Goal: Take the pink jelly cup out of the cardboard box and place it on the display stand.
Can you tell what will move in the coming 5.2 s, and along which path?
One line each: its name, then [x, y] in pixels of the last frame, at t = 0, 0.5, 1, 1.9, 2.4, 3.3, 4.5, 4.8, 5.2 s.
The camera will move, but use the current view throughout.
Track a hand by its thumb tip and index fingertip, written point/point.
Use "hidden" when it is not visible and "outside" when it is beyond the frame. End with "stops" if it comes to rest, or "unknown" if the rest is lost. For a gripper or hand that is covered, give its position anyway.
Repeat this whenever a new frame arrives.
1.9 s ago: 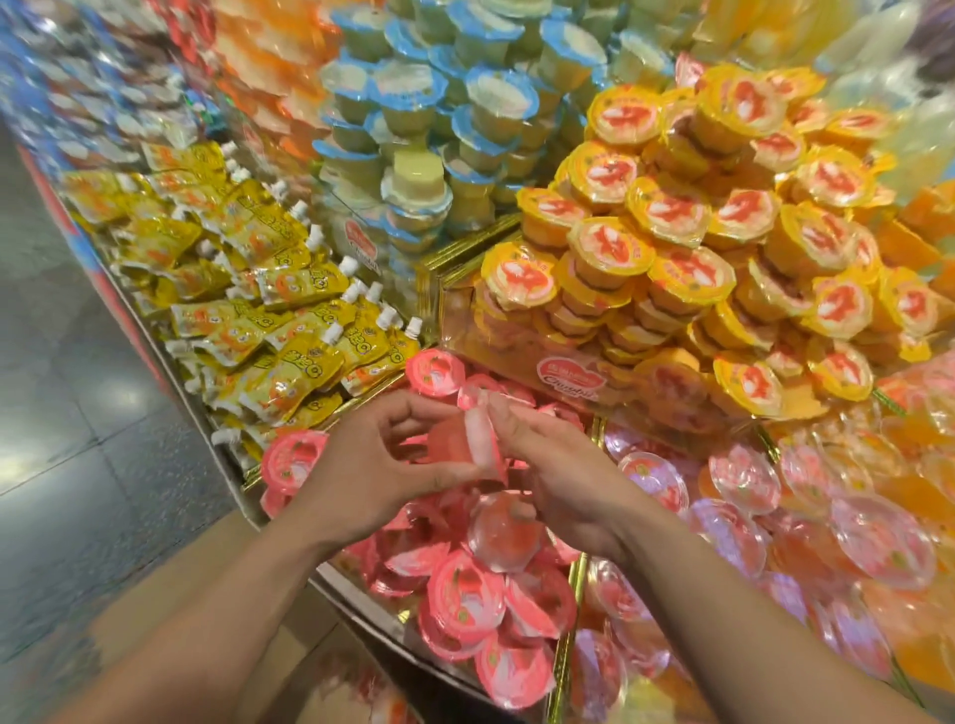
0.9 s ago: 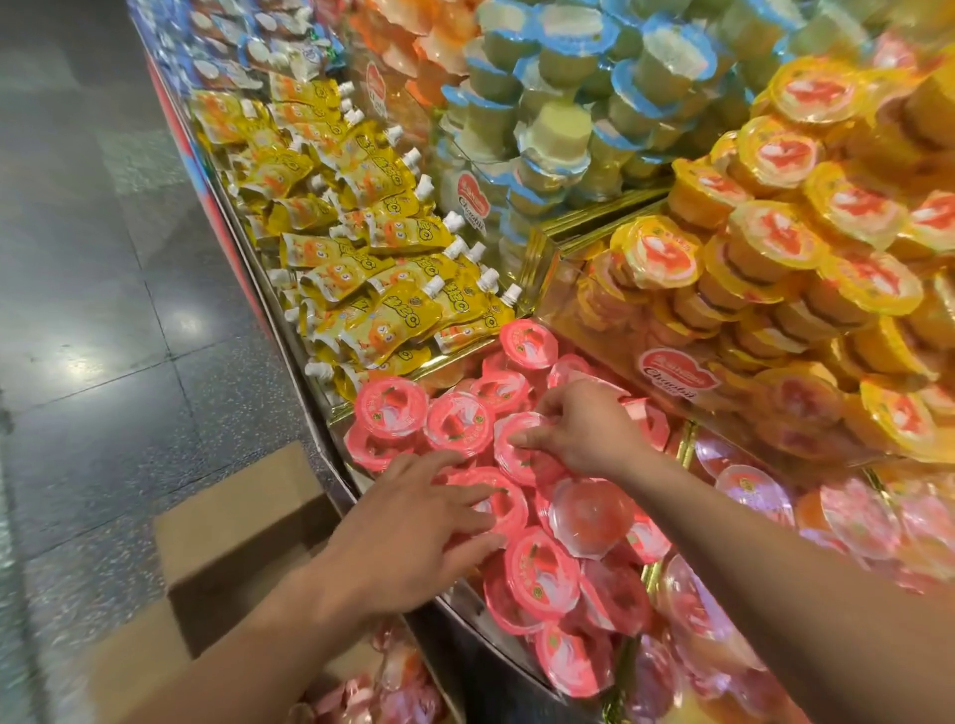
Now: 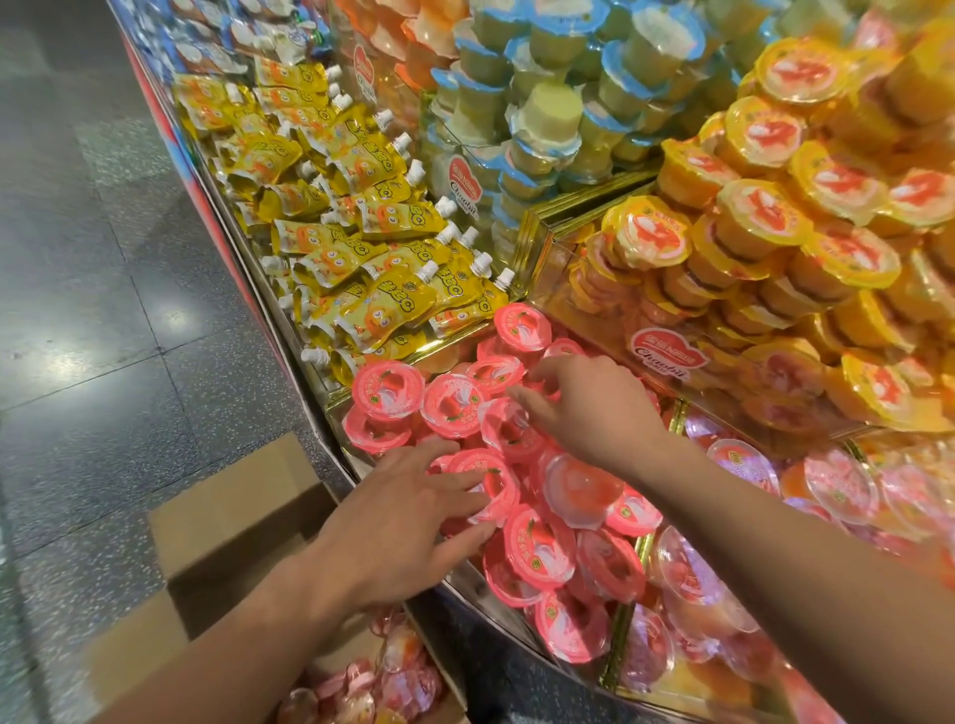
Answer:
pink jelly cup: hidden hidden hidden [337, 691] [337, 691] [343, 686] [285, 634] [279, 632] [273, 629]
left hand: [495, 526]/[491, 497] [416, 545]/[413, 470] [196, 688]/[227, 535] [309, 638]/[304, 584] [311, 633]/[308, 588] [306, 634]/[305, 590] [295, 649]/[294, 595] [289, 647]/[286, 599] [283, 644]/[283, 595]
right hand: [507, 384]/[530, 383] [465, 487]/[473, 404] [259, 695]/[299, 550] [323, 664]/[323, 609] [351, 683]/[338, 663] [361, 679]/[364, 667] [341, 644]/[340, 648] [336, 662]/[346, 661] [327, 669]/[345, 666]

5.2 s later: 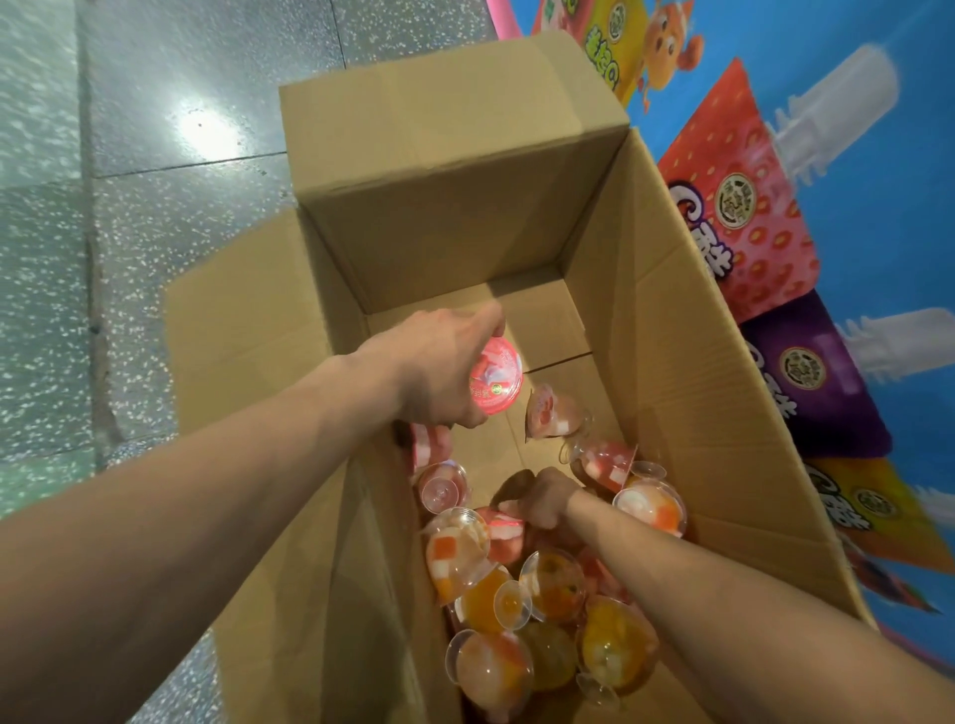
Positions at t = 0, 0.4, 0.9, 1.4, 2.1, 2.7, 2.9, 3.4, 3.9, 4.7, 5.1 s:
pink jelly cup: [494, 373] [492, 371] [514, 312] hidden hidden hidden hidden hidden hidden hidden hidden
pink jelly cup: [503, 534] [503, 487] [638, 378] hidden hidden hidden hidden hidden hidden hidden hidden
left hand: [482, 420]/[497, 332] [478, 416]/[493, 331] [507, 397]/[512, 264] unknown
right hand: [507, 497]/[527, 504] [520, 468]/[523, 478] [649, 357]/[687, 384] unknown

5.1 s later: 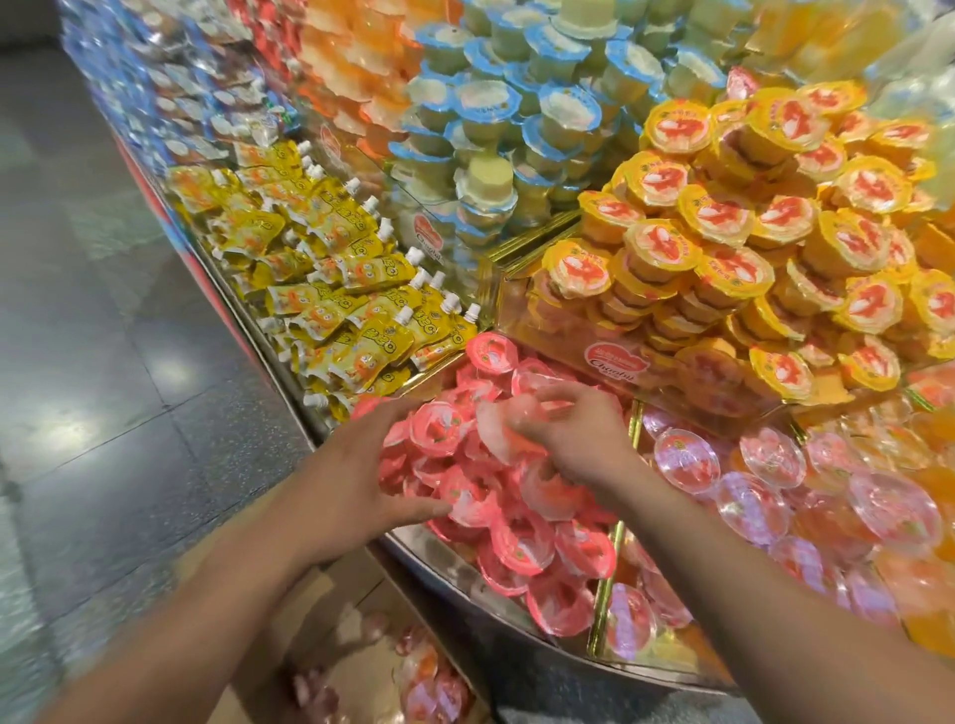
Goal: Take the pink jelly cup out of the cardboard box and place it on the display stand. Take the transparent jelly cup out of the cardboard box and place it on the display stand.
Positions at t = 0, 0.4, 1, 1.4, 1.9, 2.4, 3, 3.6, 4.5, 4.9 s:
pink jelly cup: [510, 428] [487, 432] stops
clear jelly cup with fruit pieces: [418, 664] [418, 664] [418, 664] [418, 664] [418, 664] [418, 664] [411, 666] [397, 653] [363, 666] [324, 658]
left hand: [454, 512]/[428, 395] [391, 547]/[373, 443] [358, 568]/[340, 467] [242, 649]/[246, 526] [269, 701]/[263, 617] [336, 654]/[323, 605] [355, 648]/[347, 602] [353, 662]/[347, 609] [356, 695]/[363, 632] [328, 682]/[325, 627]
right hand: [513, 418]/[530, 399] [488, 425]/[497, 395] [414, 478]/[434, 436] [308, 663]/[334, 540] [298, 723]/[311, 634] [358, 676]/[358, 621] [402, 689]/[396, 661] [390, 659]/[388, 636] [358, 647]/[353, 656] [369, 647]/[373, 639]

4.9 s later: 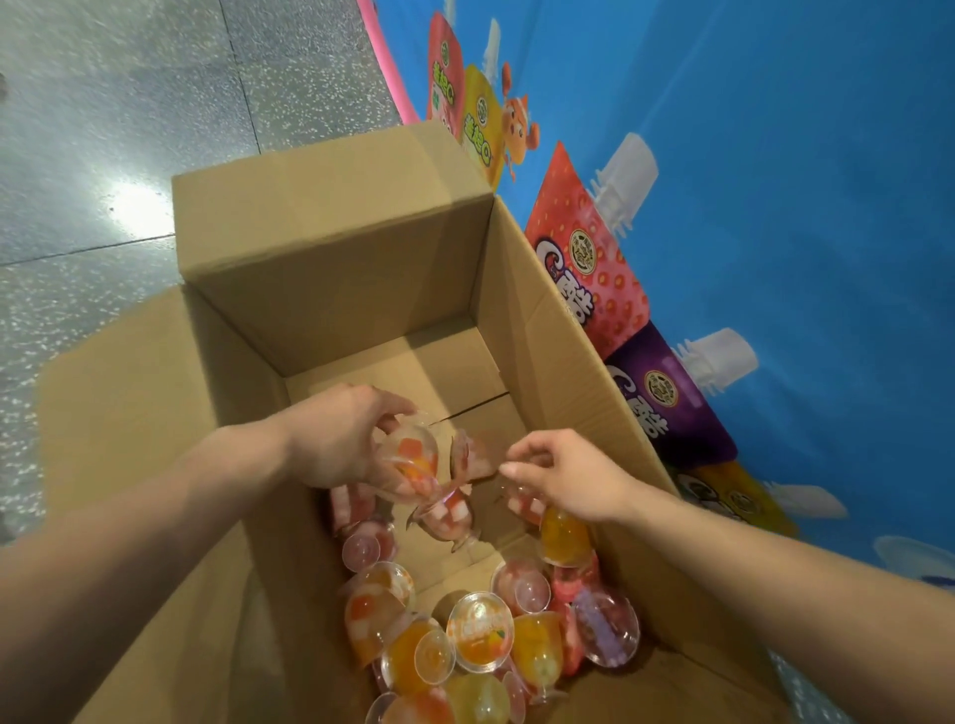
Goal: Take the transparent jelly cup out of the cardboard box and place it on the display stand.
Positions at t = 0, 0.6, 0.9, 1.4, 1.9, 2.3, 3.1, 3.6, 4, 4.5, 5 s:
clear jelly cup with fruit pieces: [406, 455] [378, 447] [376, 435] [379, 400] hidden hidden hidden hidden hidden hidden hidden
clear jelly cup with purple label: [445, 512] [437, 509] [431, 512] [455, 467] hidden hidden hidden hidden hidden hidden hidden
left hand: [419, 495]/[424, 400] [386, 448]/[377, 388] [390, 434]/[376, 385] [393, 391]/[372, 369] unknown
right hand: [500, 468]/[502, 461] [451, 478]/[474, 518] [437, 486]/[452, 520] [468, 464]/[472, 455] unknown

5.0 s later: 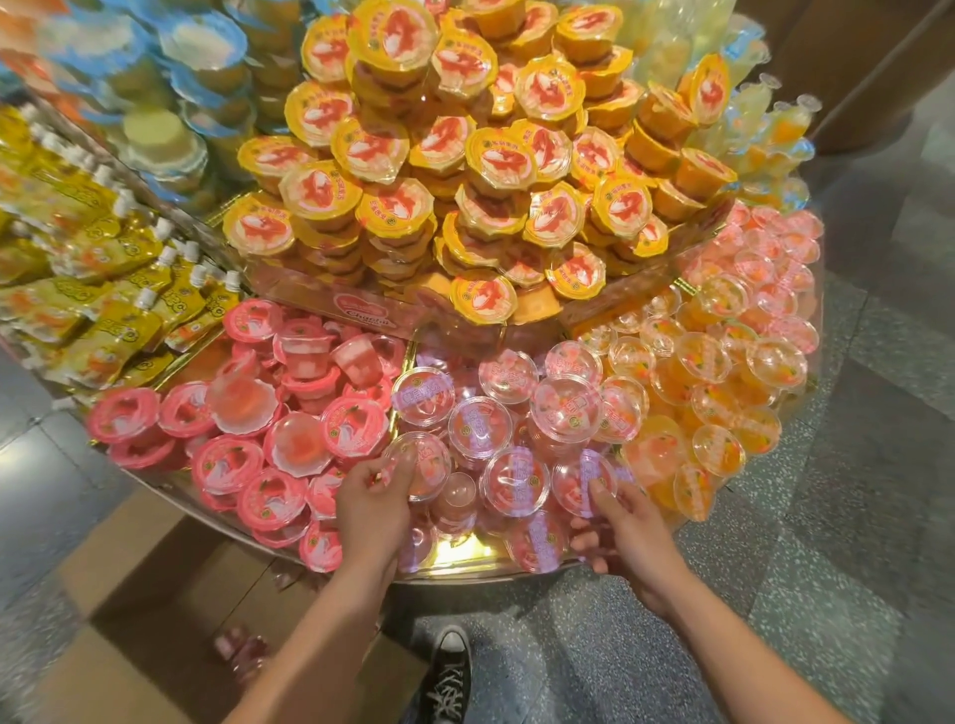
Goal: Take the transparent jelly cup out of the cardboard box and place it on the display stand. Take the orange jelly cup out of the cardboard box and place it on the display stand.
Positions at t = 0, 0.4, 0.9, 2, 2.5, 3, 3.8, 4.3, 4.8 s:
clear jelly cup with purple label: [585, 484] [583, 482] [583, 483] [423, 657] hidden hidden hidden hidden hidden
left hand: [408, 449]/[401, 462] [411, 441]/[397, 460] [420, 446]/[389, 457] outside/[22, 594] outside [200, 633]/[174, 596] [253, 602]/[239, 572] [259, 610]/[246, 580] [259, 618]/[249, 592]
right hand: [590, 486]/[582, 491] [588, 486]/[584, 495] [594, 488]/[596, 489] outside/[195, 587] [57, 717]/[128, 598] [228, 630]/[242, 587] [272, 631]/[278, 604] [324, 650]/[321, 631] [334, 647]/[330, 628]

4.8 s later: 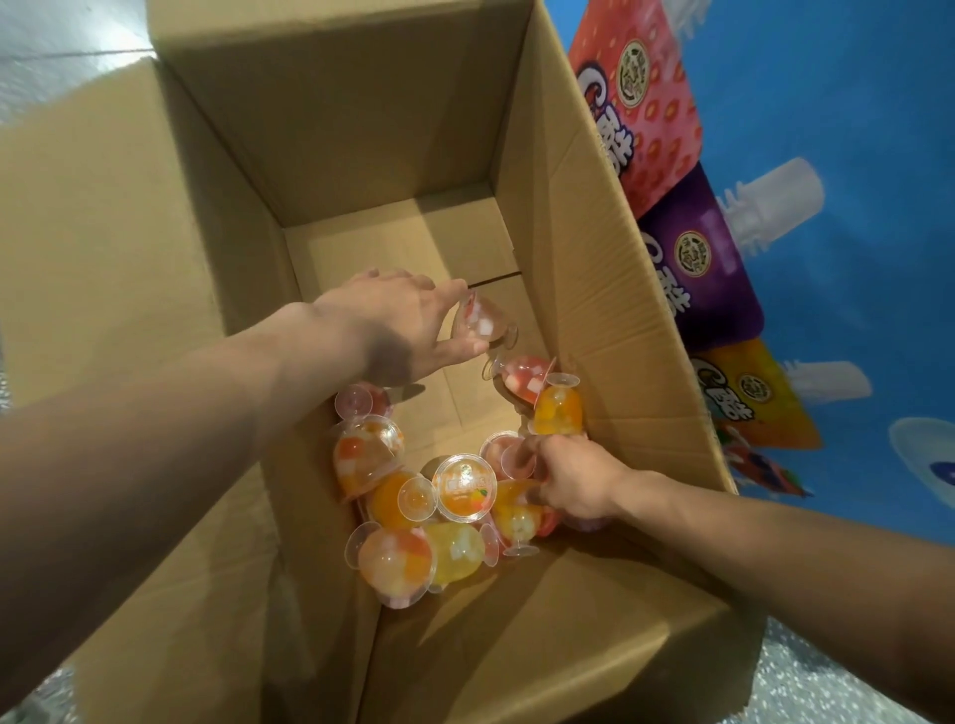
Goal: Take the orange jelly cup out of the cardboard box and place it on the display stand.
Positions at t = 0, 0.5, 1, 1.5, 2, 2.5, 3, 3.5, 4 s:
orange jelly cup: [516, 512] [519, 510] [510, 464] [494, 371] [473, 345] [440, 298] [432, 293] [441, 243] hidden
orange jelly cup with white-rimmed lid: [464, 487] [464, 487] [464, 487] [464, 487] [464, 487] [472, 470] [474, 467] [500, 412] hidden
left hand: [486, 340]/[466, 284] [482, 346]/[456, 296] [490, 340]/[455, 324] [483, 304]/[465, 361] [463, 319]/[458, 339] [433, 284]/[425, 292] [425, 278]/[426, 288] [431, 237]/[438, 243] unknown
right hand: [522, 498]/[516, 459] [525, 483]/[524, 480] [530, 439]/[550, 453] [524, 355]/[529, 361] [513, 359]/[526, 338] [473, 466]/[495, 496] [467, 469]/[498, 501] [500, 418]/[506, 434] outside

